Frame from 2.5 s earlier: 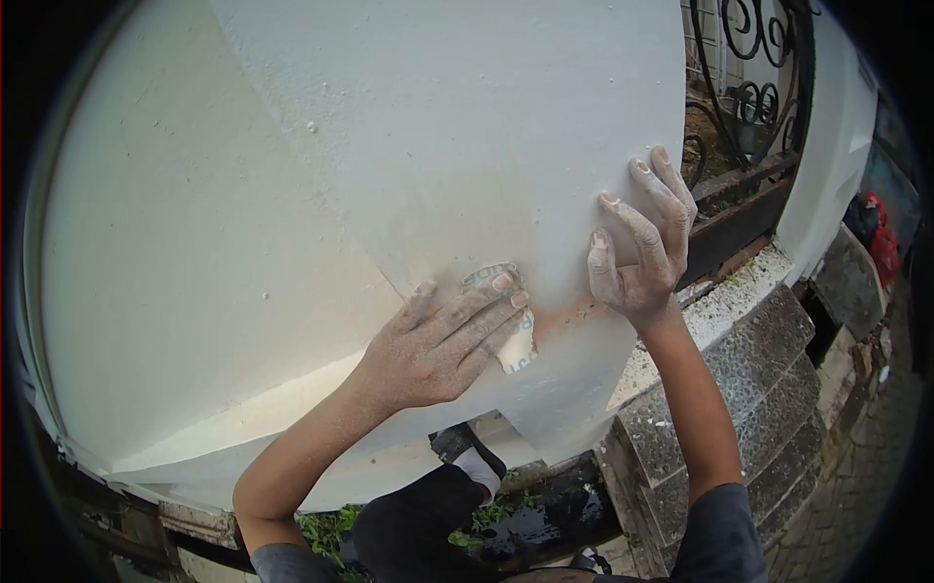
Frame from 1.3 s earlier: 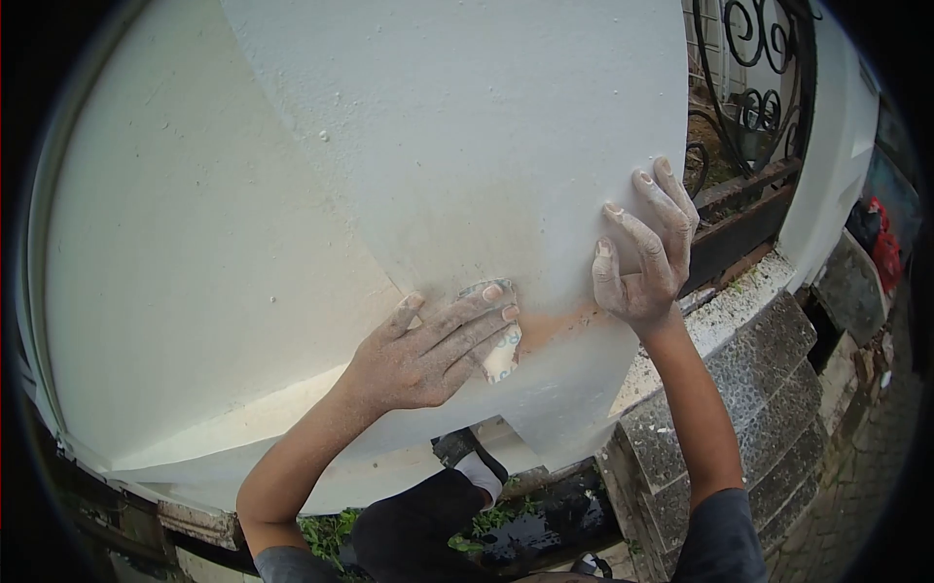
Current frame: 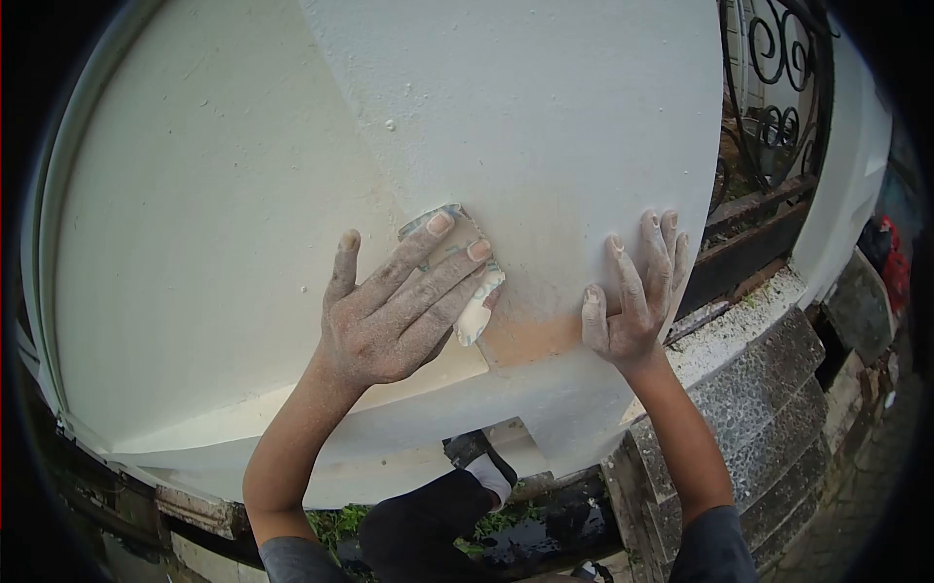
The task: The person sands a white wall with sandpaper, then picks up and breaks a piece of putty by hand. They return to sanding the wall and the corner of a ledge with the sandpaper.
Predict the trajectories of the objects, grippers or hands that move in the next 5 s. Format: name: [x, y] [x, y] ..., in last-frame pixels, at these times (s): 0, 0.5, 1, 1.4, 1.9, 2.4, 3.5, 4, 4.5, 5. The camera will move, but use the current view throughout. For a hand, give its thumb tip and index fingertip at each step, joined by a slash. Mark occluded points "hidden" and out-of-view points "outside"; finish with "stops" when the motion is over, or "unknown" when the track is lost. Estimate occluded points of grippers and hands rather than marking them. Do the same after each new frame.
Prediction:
worn piece of sandpaper: [460, 265] [487, 321] [510, 333] [492, 286] [531, 332] [550, 325] [550, 261] [559, 245] [576, 312] [576, 299]
left hand: [474, 322]/[487, 295] [476, 346]/[489, 324] [492, 357]/[511, 352] [480, 311]/[500, 300] [507, 344]/[526, 335] [529, 359]/[544, 339] [548, 304]/[562, 274] [561, 303]/[575, 269] [552, 332]/[575, 313] [567, 344]/[583, 315]

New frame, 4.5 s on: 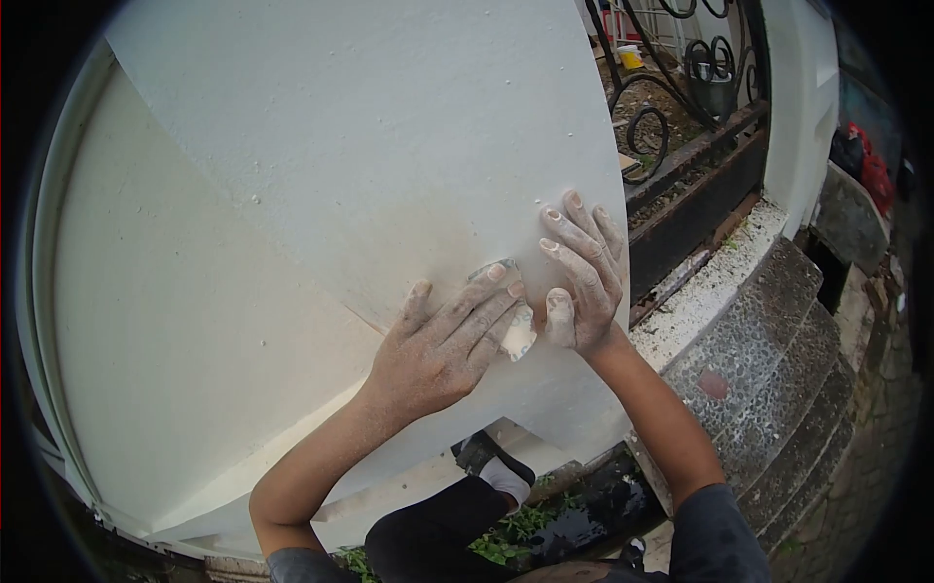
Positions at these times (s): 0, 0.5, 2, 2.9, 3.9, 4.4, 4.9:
worn piece of sandpaper: [504, 306] [498, 294] [439, 262] [421, 265] [472, 298] [485, 307] [491, 315]
left hand: [485, 331]/[503, 307] [500, 341]/[510, 308] [441, 295]/[465, 268] [452, 316]/[462, 282] [474, 345]/[484, 313] [466, 335]/[489, 311] [482, 353]/[496, 326]

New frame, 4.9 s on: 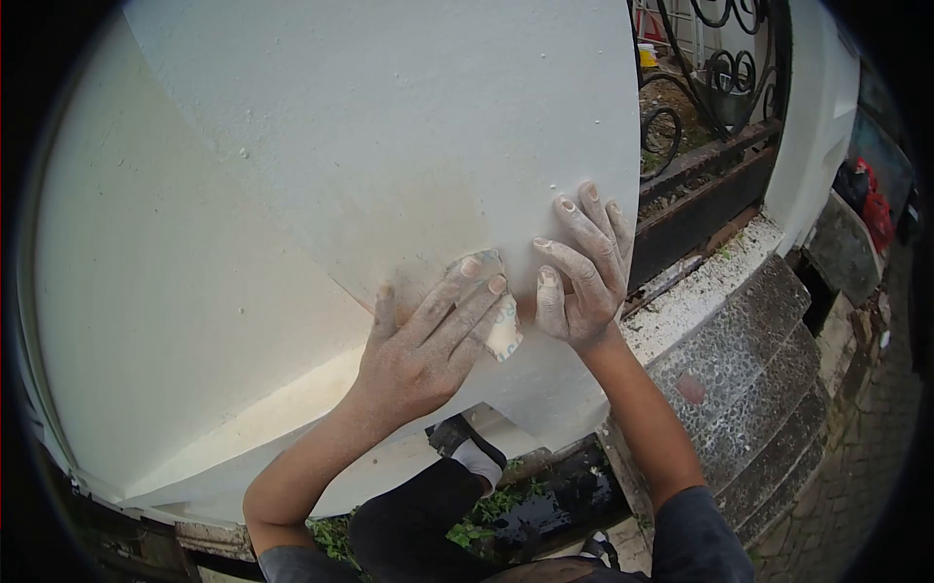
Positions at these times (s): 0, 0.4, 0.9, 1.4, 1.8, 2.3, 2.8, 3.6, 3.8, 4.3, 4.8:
worn piece of sandpaper: [486, 300] [507, 330] [437, 243] [504, 315] [500, 312] [479, 271] [463, 252] [453, 276] [411, 237] [460, 324] [363, 249]
left hand: [474, 340]/[491, 313] [497, 359]/[505, 334] [454, 301]/[463, 266] [476, 340]/[503, 323] [475, 338]/[499, 316] [469, 316]/[485, 281] [445, 295]/[457, 256] [442, 312]/[455, 287] [405, 271]/[414, 251] [447, 363]/[455, 335] [387, 298]/[392, 268]

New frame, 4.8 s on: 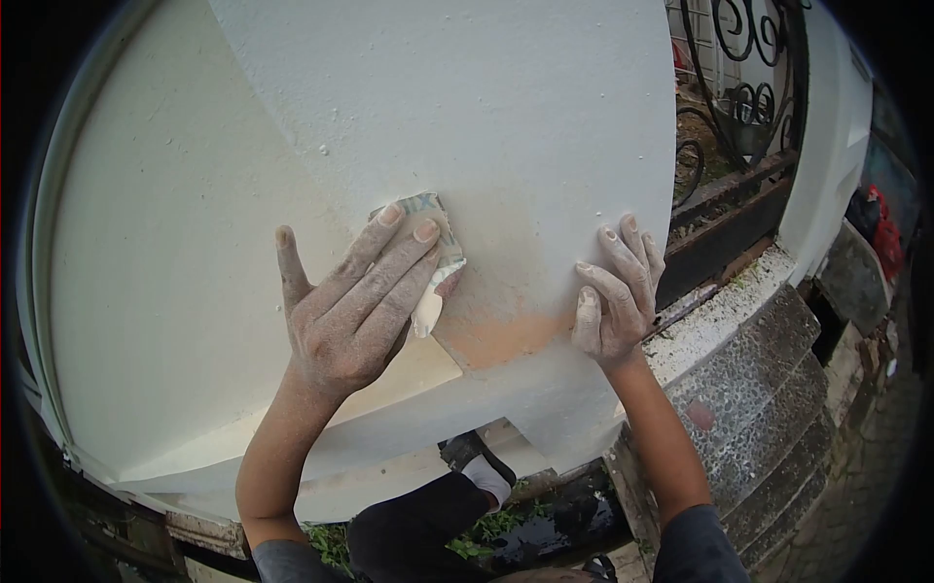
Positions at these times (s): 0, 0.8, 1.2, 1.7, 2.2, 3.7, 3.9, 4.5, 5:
worn piece of sandpaper: [422, 257] [457, 333] [470, 346] [427, 290] [468, 357] [447, 251] [510, 321] [544, 341] [482, 255]
left hand: [442, 305]/[448, 277] [451, 362]/[456, 339] [450, 369]/[459, 354] [434, 328]/[436, 302] [454, 370]/[459, 354] [462, 308]/[471, 276] [494, 341]/[507, 321] [518, 364]/[543, 346] [499, 311]/[517, 282]

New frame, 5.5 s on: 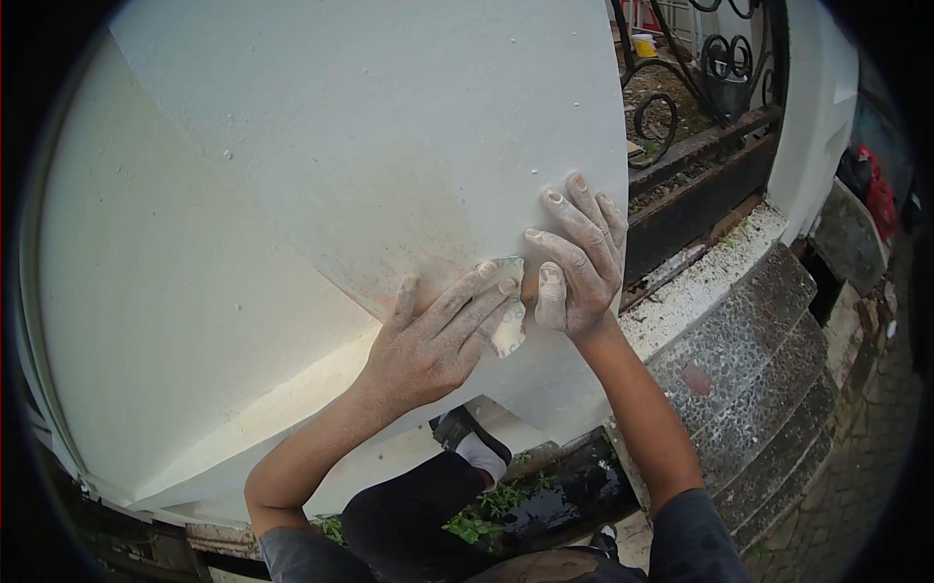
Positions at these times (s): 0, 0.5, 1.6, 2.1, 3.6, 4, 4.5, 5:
worn piece of sandpaper: [499, 303] [413, 230] [476, 276] [486, 293] [464, 268] [468, 271] [507, 307] [419, 214]
left hand: [478, 335]/[496, 308] [441, 289]/[449, 252] [462, 308]/[476, 282] [469, 325]/[479, 294] [463, 314]/[476, 280] [467, 310]/[480, 277] [484, 331]/[499, 305] [428, 269]/[453, 234]

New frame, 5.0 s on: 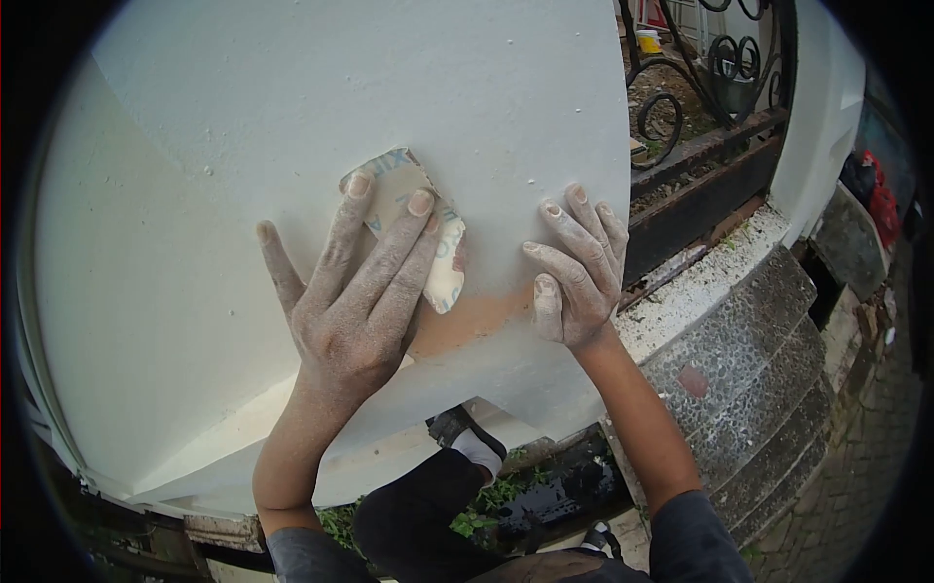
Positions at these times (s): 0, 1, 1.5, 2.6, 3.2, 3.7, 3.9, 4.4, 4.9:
worn piece of sandpaper: [410, 223] [441, 228] [494, 311] [491, 410] [579, 480] [616, 503] [614, 492] [606, 491] [593, 509]
left hand: [419, 280]/[445, 245] [434, 281]/[458, 247] [473, 334]/[489, 308] [488, 435]/[501, 424] [573, 495]/[567, 489] [607, 510]/[603, 491] [595, 503]/[588, 486] [591, 499]/[583, 488] [583, 526]/[586, 496]
right hand: [544, 273]/[527, 255] [545, 267]/[529, 250] [544, 267]/[529, 253] [603, 331]/[594, 316] [612, 516]/[628, 475] outside/[662, 496] [612, 536]/[661, 485] [619, 522]/[669, 469] [613, 527]/[622, 482]

